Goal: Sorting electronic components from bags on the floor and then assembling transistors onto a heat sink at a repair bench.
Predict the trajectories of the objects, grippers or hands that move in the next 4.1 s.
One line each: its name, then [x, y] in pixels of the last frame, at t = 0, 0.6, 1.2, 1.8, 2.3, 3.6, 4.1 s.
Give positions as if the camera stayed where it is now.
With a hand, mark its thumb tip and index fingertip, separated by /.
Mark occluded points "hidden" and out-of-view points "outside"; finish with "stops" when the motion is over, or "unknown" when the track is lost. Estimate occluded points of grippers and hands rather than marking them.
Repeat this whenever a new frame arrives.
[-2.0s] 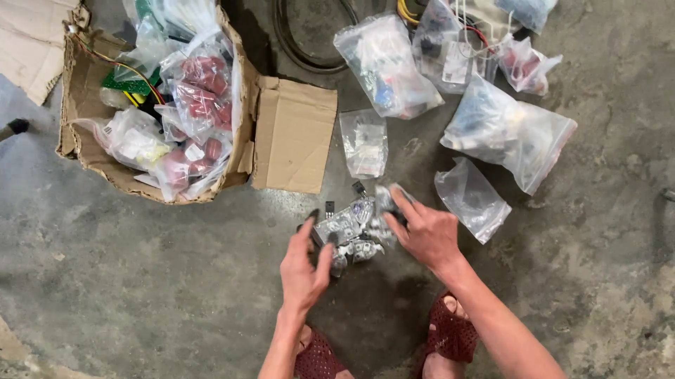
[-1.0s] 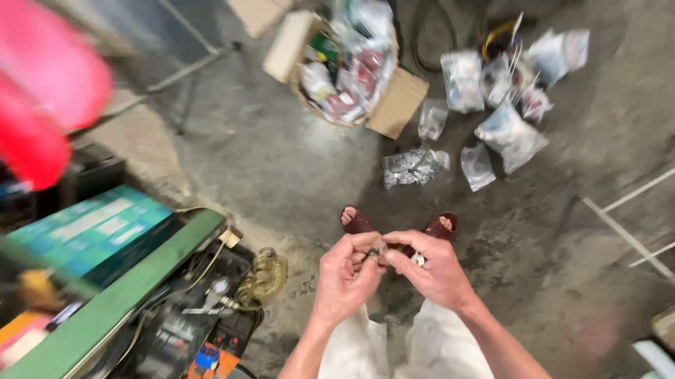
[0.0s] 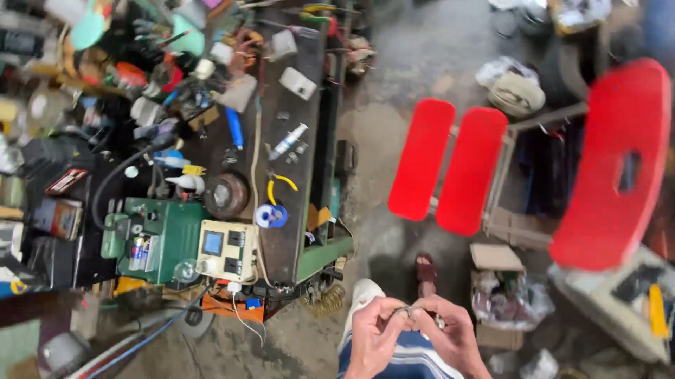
small electronic component: [408, 311] [317, 185] [266, 139] hidden hidden hidden hidden
small crumpled white wad: [440, 322] hidden hidden hidden hidden [280, 6] [269, 3]
left hand: [406, 313]/[407, 312] [307, 183]/[312, 182] [264, 144]/[263, 141] [296, 108]/[294, 104] [276, 155]/[274, 154] [306, 132]/[307, 131] [318, 137]/[318, 139]
right hand: [414, 313]/[412, 319] [329, 184]/[330, 193] [304, 119]/[303, 118] [332, 45]/[333, 47] [293, 108]/[292, 107] [277, 16]/[277, 8] [274, 4]/outside

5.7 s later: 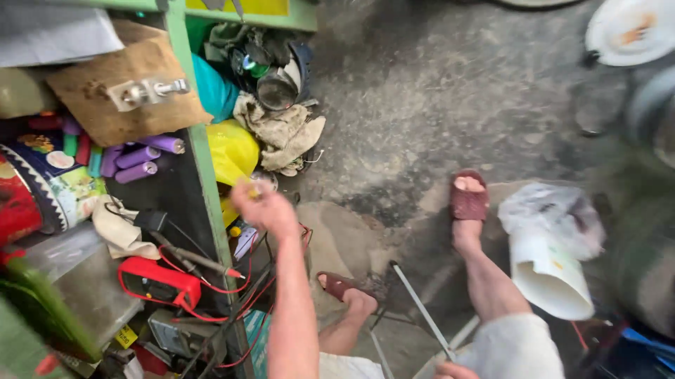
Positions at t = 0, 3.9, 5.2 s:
teal plastic bag: [214, 93] [213, 81] [316, 203]
left hand: [261, 180]/[250, 180] [232, 109]/[209, 101] [315, 255]/[309, 245]

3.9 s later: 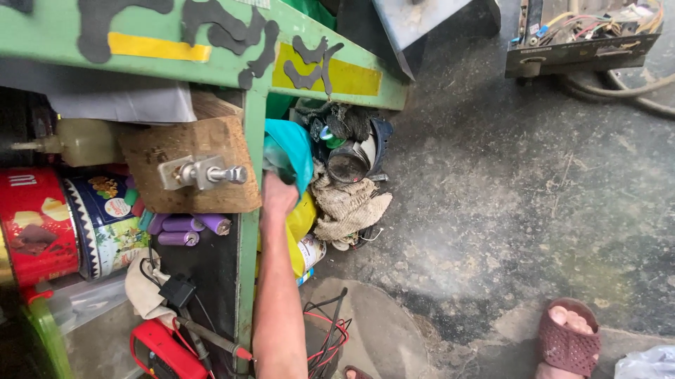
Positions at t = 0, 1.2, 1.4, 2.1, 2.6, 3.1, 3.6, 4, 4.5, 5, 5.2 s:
teal plastic bag: [288, 151] [363, 338] outside outside outside outside outside outside outside [447, 374] outside
left hand: [299, 179]/[280, 167] outside outside outside outside outside outside outside outside outside/[445, 378] outside

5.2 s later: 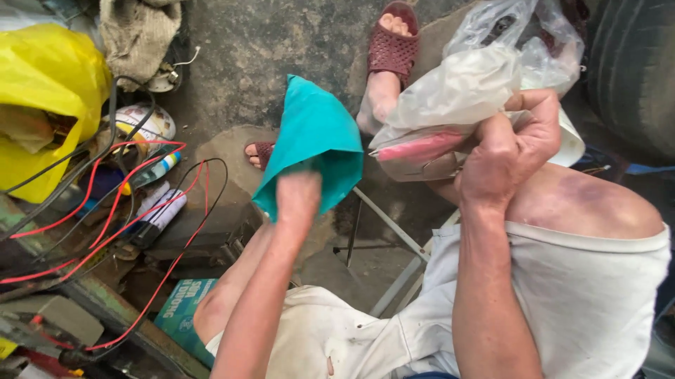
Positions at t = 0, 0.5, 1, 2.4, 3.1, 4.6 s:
teal plastic bag: [312, 145] [329, 137] [303, 148] [285, 160] [301, 151] outside
whitish plastic bag with pink contents: [448, 111] [440, 116] [419, 127] [362, 148] hidden hidden
small clear bag for colored tubing: hidden hidden hidden [269, 210] [240, 224] [79, 125]
left hand: [319, 170]/[319, 170] [340, 168]/[340, 160] [290, 185]/[301, 190] [257, 224]/[252, 219] [214, 243]/[220, 241] [11, 67]/[38, 112]
right hand: [491, 119]/[508, 122] [477, 135]/[493, 132] [458, 147]/[471, 138] [396, 170]/[406, 172] [317, 190]/[299, 176] [95, 15]/[87, 9]

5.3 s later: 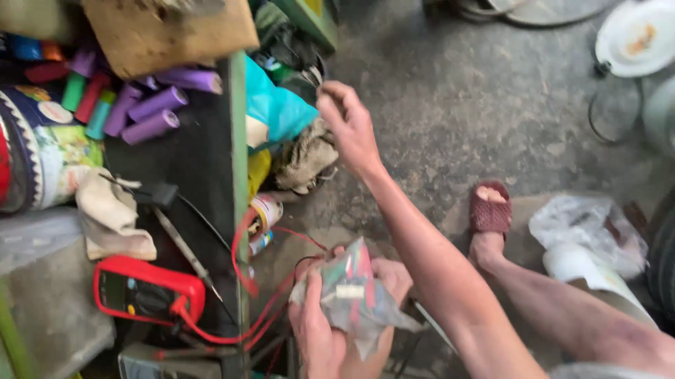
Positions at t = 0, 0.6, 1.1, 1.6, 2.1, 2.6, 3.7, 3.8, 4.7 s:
small clear bag for colored tubing: [353, 295] [360, 313] [395, 276] [437, 233] [407, 197] [411, 198] [420, 205] stops
yellow plastic bag: [258, 171] [266, 163] [250, 156] [237, 158] stops
left hand: [314, 273]/[318, 260] [327, 296]/[323, 290] unknown
right hand: [314, 112]/[313, 93] [289, 176]/[271, 148] [269, 146]/[268, 132] [430, 212]/[429, 200] [426, 225]/[431, 209] [421, 220]/[418, 225] [423, 227]/[422, 227] [422, 231]/[421, 228] [418, 232]/[421, 233]

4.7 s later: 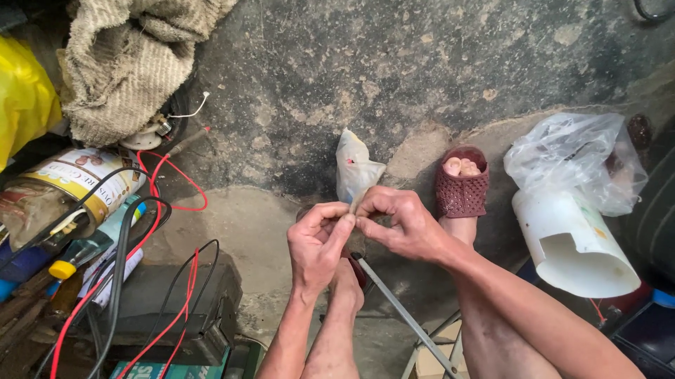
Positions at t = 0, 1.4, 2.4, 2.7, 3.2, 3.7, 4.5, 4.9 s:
small clear bag for colored tubing: [356, 171] [345, 138] [436, 71] [481, 59] [501, 80] [462, 76] [489, 57] [506, 67]
bunch of colored heat-shrink tubing: hidden hidden [347, 98] [347, 98] [375, 106] [374, 111] [374, 117] [378, 110]
left hand: [345, 217]/[349, 215] [321, 170]/[321, 160] [309, 172]/[310, 169] [354, 134]/[386, 109] [346, 178]/[358, 151] [339, 173]/[341, 148] [322, 191]/[295, 172] [354, 158]/[352, 137]
right hand: [353, 222]/[357, 223] [385, 157]/[384, 130] [486, 84]/[483, 63] [527, 69]/[528, 66] [552, 86]/[550, 79] [438, 83]/[445, 45] [513, 69]/[497, 44] [515, 78]/[516, 48]

